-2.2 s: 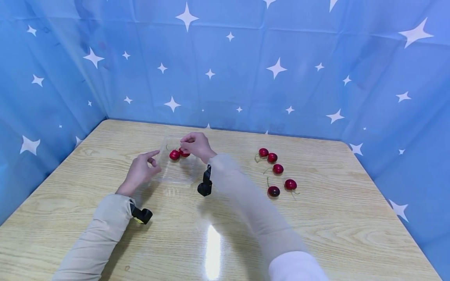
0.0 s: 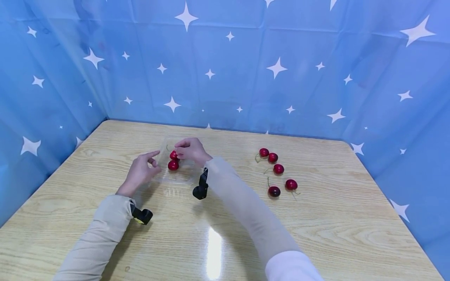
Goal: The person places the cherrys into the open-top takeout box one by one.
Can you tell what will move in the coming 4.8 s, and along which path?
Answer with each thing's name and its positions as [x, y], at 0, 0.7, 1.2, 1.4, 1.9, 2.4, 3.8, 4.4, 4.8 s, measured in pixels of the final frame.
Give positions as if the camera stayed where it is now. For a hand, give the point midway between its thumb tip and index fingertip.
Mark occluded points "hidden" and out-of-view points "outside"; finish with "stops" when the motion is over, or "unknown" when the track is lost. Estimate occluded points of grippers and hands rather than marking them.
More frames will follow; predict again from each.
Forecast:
right hand: [181, 148] [193, 149] [202, 157] [207, 158] [231, 165] [258, 166] [274, 178] stops

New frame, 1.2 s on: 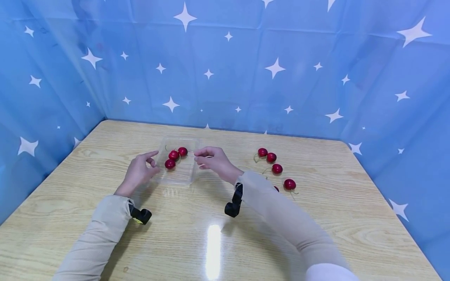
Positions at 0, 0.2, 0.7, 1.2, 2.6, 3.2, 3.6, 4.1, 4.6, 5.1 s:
red cherry: [276, 189] [276, 189] [276, 189] [276, 189] [276, 189] [273, 192] [274, 192] [273, 192] [270, 192] [263, 189]
right hand: [200, 157] [206, 158] [229, 165] [256, 166] [272, 178] [269, 180] [270, 179] [269, 176] [268, 175] [266, 172]

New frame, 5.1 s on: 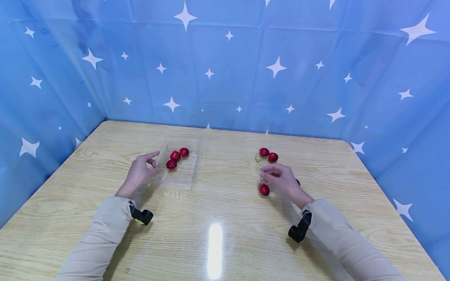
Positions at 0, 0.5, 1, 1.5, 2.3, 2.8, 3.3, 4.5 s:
red cherry: [264, 190] [256, 187] [244, 184] [240, 173] [217, 156] [199, 154] [188, 157] [184, 161]
right hand: [268, 172] [262, 171] [253, 170] [249, 159] [223, 141] [204, 140] [192, 142] [187, 146]

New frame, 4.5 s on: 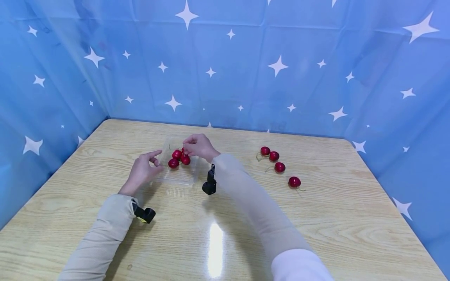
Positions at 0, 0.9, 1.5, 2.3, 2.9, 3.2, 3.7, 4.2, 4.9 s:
right hand: [189, 144] [187, 147] [188, 147] [190, 149] [196, 159] [204, 164] [218, 166] [234, 168] [270, 164]

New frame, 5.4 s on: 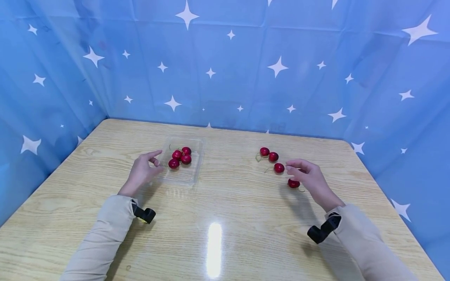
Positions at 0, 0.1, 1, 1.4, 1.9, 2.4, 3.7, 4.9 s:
red cherry: [294, 183] [294, 183] [294, 183] [294, 183] [294, 182] [294, 184] [275, 187] [249, 169]
right hand: [292, 165] [297, 168] [308, 186] [306, 189] [306, 189] [304, 188] [287, 180] [259, 159]

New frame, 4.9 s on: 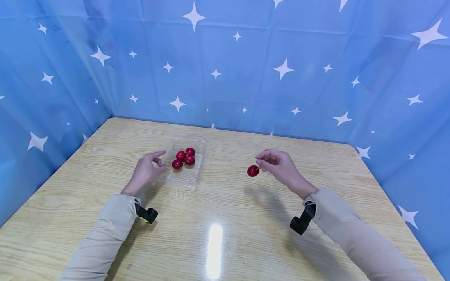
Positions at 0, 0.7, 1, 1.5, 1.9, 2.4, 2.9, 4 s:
red cherry: [253, 171] [238, 156] [231, 147] [213, 149] [201, 154] [190, 152] [185, 156] [183, 163]
right hand: [263, 161] [247, 144] [239, 136] [218, 138] [205, 142] [194, 141] [191, 145] [188, 154]

